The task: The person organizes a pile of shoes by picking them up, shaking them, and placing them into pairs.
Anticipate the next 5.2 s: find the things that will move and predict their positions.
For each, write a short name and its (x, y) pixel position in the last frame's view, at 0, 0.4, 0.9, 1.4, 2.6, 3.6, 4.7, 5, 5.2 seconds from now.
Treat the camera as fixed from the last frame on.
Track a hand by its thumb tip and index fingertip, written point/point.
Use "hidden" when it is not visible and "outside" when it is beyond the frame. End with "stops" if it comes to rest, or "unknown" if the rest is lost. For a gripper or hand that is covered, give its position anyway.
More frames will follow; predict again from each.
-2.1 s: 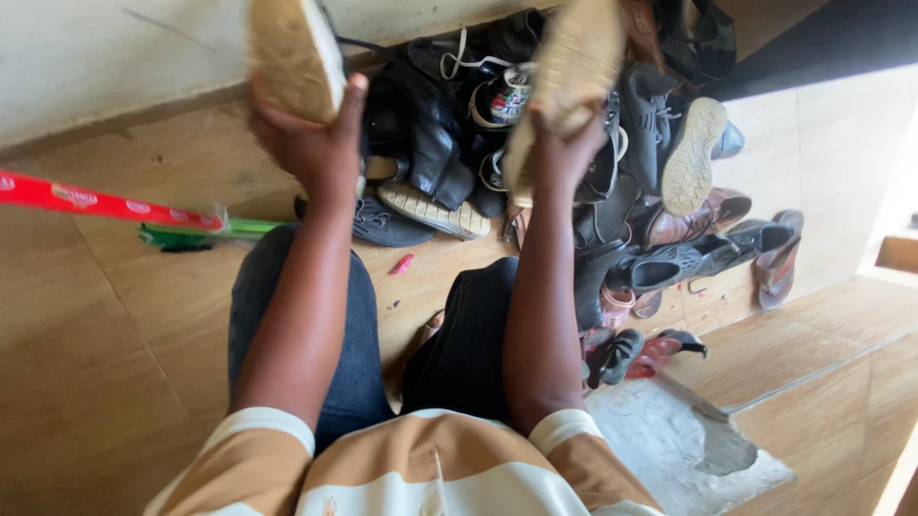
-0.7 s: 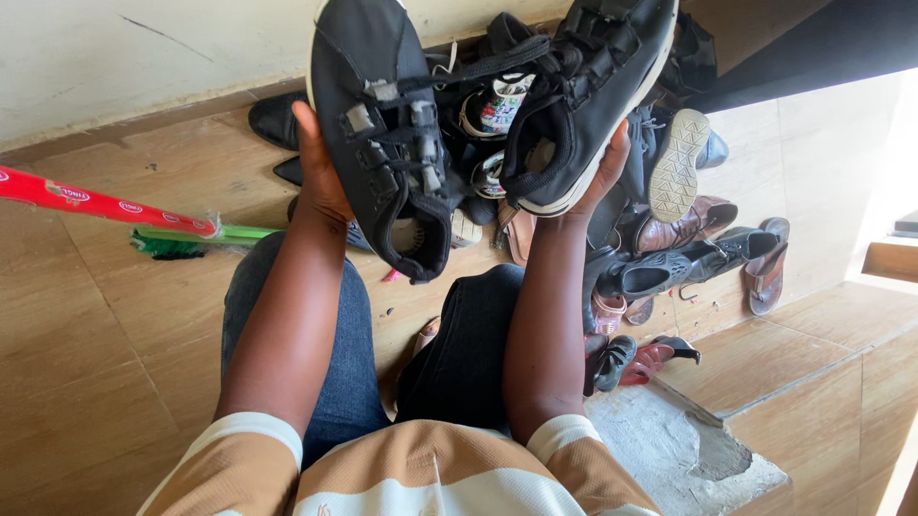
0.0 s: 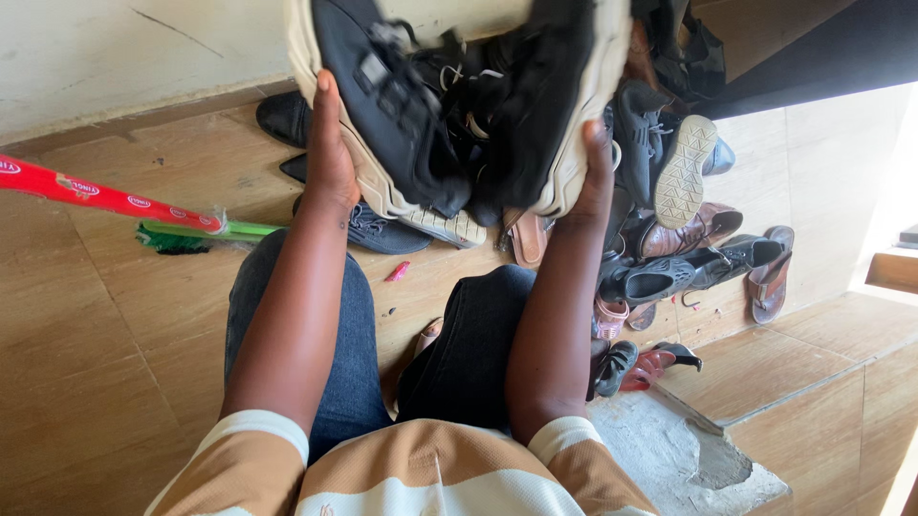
black sneaker with grey lace tabs: (376, 107) (380, 97) (389, 87) (363, 138) (365, 114) (353, 101) (341, 106) (389, 129) (365, 118)
black sneaker with black laces: (556, 103) (450, 92) (485, 89) (598, 104) (492, 110) (538, 98) (494, 80) (432, 93) (519, 99)
left hand: (328, 82)/(351, 60) (410, 101)/(340, 52) (396, 103)/(348, 51) (265, 101)/(397, 119) (280, 87)/(324, 50) (267, 94)/(302, 51) (337, 75)/(294, 81) (391, 105)/(351, 101) (349, 81)/(328, 88)
right hand: (583, 137)/(557, 97) (449, 133)/(489, 69) (487, 129)/(515, 74) (604, 126)/(566, 90) (542, 102)/(502, 88) (590, 92)/(548, 72) (470, 145)/(515, 79) (434, 154)/(459, 92) (530, 112)/(546, 76)

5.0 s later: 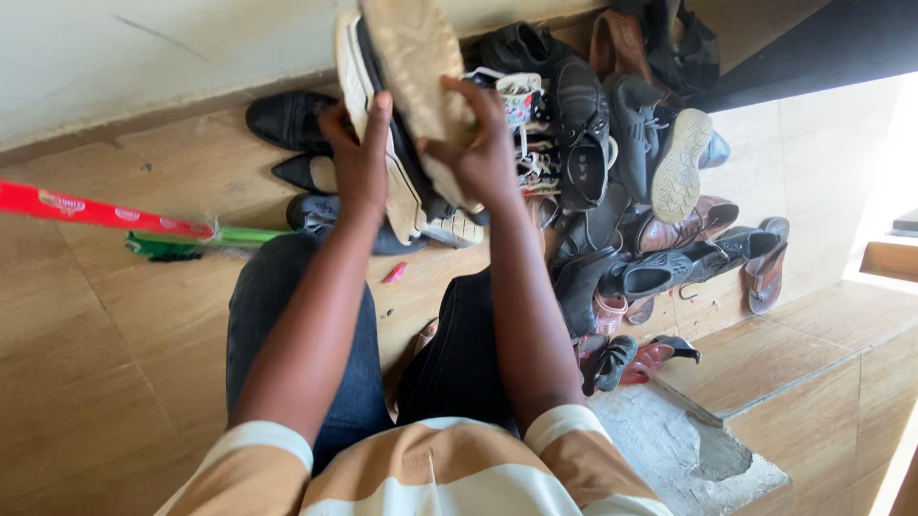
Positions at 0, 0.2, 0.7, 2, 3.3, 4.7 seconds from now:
black sneaker with grey lace tabs: (380, 126) (356, 115) (375, 110) (418, 100) (392, 120) (413, 123)
black sneaker with black laces: (423, 89) (512, 93) (534, 96) (465, 97) (537, 112) (509, 121)
left hand: (382, 102)/(341, 98) (339, 78)/(318, 85) (333, 82)/(321, 81) (432, 129)/(338, 71) (378, 90)/(332, 74) (389, 111)/(398, 95)
right hand: (426, 151)/(451, 88) (522, 107)/(539, 70) (570, 121)/(537, 95) (437, 165)/(486, 91) (542, 151)/(525, 113) (542, 124)/(505, 104)

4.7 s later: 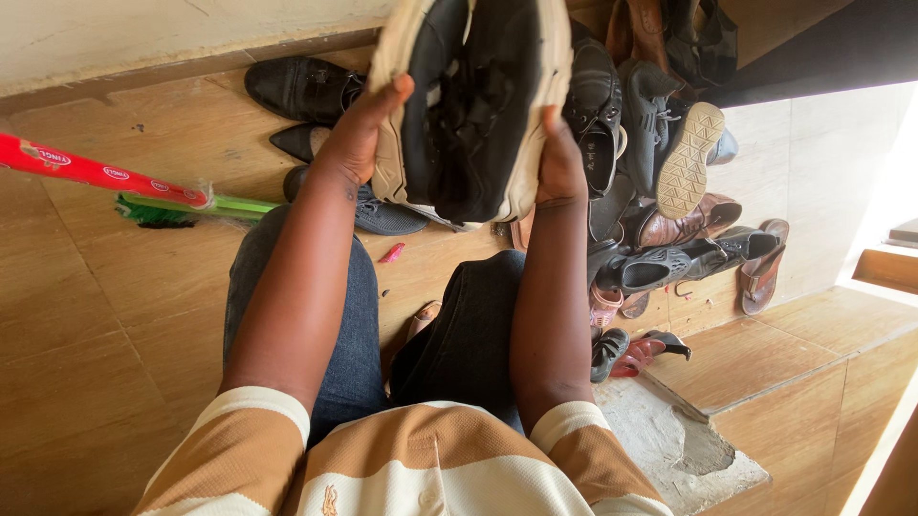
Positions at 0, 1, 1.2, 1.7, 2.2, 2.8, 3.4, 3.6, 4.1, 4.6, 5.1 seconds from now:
black sneaker with grey lace tabs: (419, 97) (338, 61) (395, 66) (421, 65) (439, 86) (387, 94) (335, 80) (358, 84) (372, 86) (379, 93) (365, 75)
black sneaker with black laces: (519, 100) (540, 85) (465, 91) (471, 98) (473, 113) (495, 136) (457, 188) stops
left hand: (396, 81)/(405, 67) (379, 50)/(295, 26) (389, 48)/(280, 27) (429, 57)/(318, 26) (444, 93)/(389, 47) (373, 64)/(353, 24) (227, 29)/outside (250, 29)/outside (276, 26)/(337, 4) (283, 29)/(347, 8) (260, 25)/outside
right hand: (554, 104)/(515, 83) (512, 94)/(600, 51) (460, 115)/(552, 45) (449, 140)/(500, 53) (474, 119)/(497, 53) (518, 113)/(514, 97) (452, 127)/(446, 119) (492, 107)/(512, 100) (426, 127)/(438, 99) (433, 152)/(444, 127) (450, 118)/(448, 113)

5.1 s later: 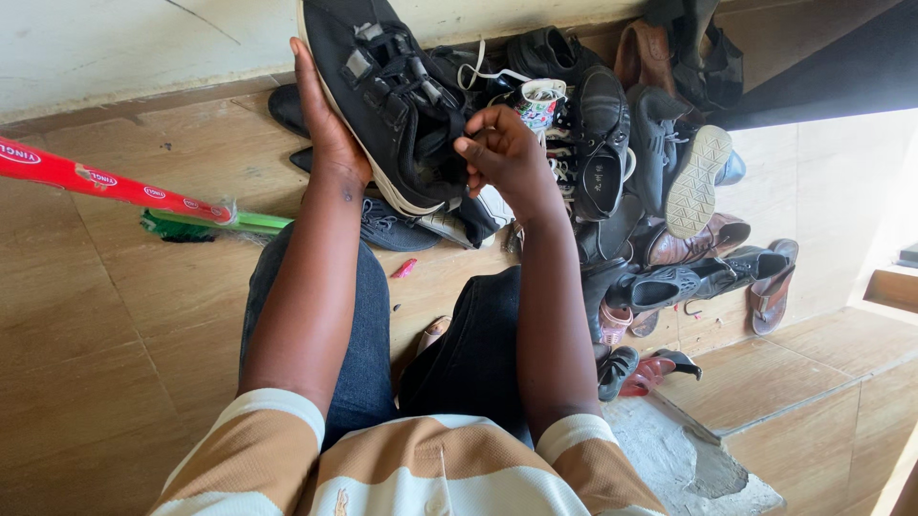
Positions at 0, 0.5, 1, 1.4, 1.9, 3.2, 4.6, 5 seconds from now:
black sneaker with grey lace tabs: (384, 97) (399, 105) (387, 105) (392, 110) (382, 102) (387, 112) (343, 101) (386, 88)
black sneaker with black laces: (480, 212) (480, 212) (480, 212) (480, 212) (480, 212) (480, 212) (584, 77) (486, 89)
left hand: (290, 51)/(353, 21) (320, 58)/(348, 35) (307, 59)/(345, 35) (315, 57)/(364, 36) (283, 63)/(313, 36) (296, 66)/(343, 35) (300, 58)/(285, 63) (401, 82)/(363, 59)
right hand: (463, 139)/(462, 134) (438, 172)/(461, 137) (435, 130)/(444, 128) (440, 161)/(449, 94) (487, 131)/(501, 128) (442, 162)/(456, 163) (532, 86)/(612, 77) (467, 95)/(523, 67)

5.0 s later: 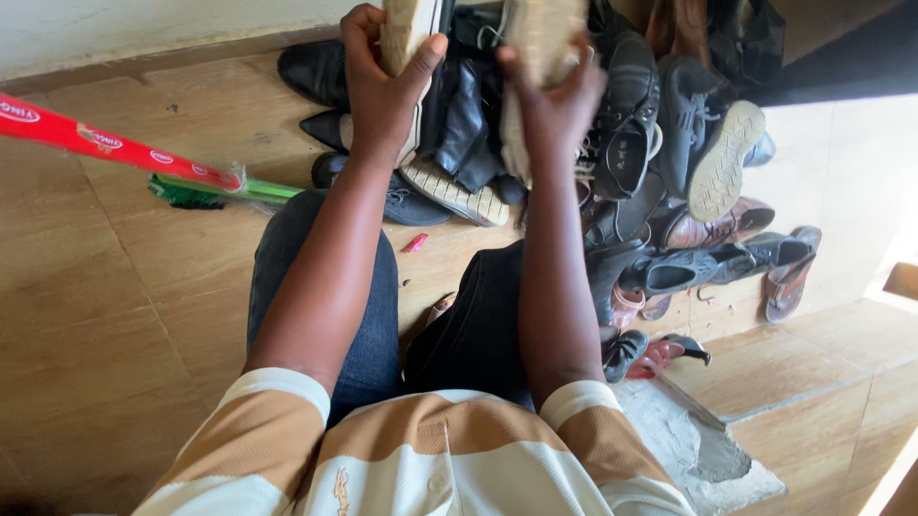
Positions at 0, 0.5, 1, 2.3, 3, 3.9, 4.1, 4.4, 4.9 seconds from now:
black sneaker with grey lace tabs: (413, 50) (397, 59) (414, 94) (360, 161) (65, 470) (172, 377) (200, 375) (107, 370) (76, 365)
black sneaker with black laces: (542, 60) (522, 65) (574, 98) (491, 125) (69, 420) (24, 441) (68, 426) outside outside
left hand: (430, 45)/(390, 15) (425, 40)/(382, 12) (320, 22)/(417, 3) (215, 126)/(325, 62) outside (144, 380)/(173, 389) (182, 381)/(210, 390) (106, 375)/(107, 409) (153, 341)/(94, 347)
right hand: (500, 64)/(561, 36) (498, 69)/(573, 30) (622, 81)/(574, 59) (531, 62)/(486, 55) (173, 279)/(167, 289) (115, 392)/(116, 346) (153, 378)/(156, 335) (119, 309)/(132, 261) (118, 289)/(84, 261)

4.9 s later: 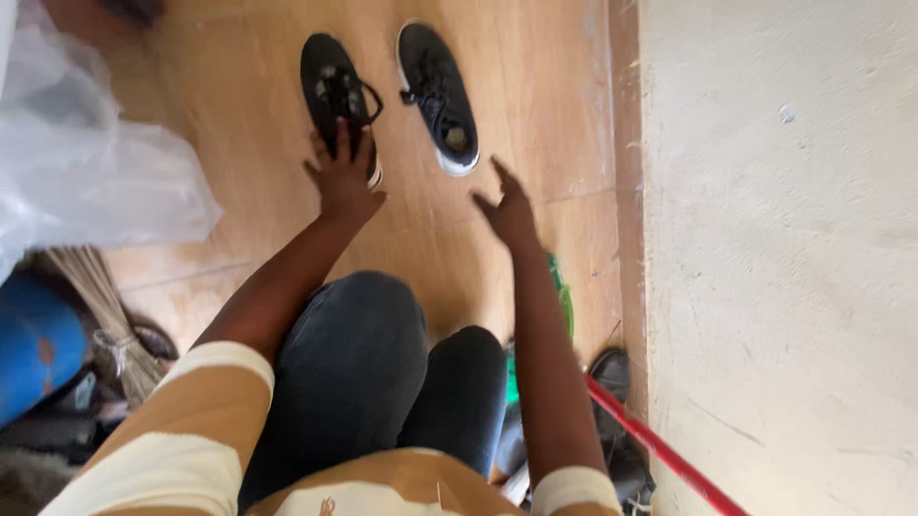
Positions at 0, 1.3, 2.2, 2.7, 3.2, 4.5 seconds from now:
black sneaker with grey lace tabs: (339, 103) (246, 62) outside outside outside hidden
black sneaker with black laces: (438, 97) (381, 126) outside outside outside hidden
left hand: (386, 197)/(371, 132) (255, 123)/(267, 105) outside outside outside (269, 79)/(246, 50)
right hand: (472, 198)/(497, 160) (382, 194)/(430, 144) outside (418, 34)/outside (410, 42)/outside (432, 357)/(432, 338)

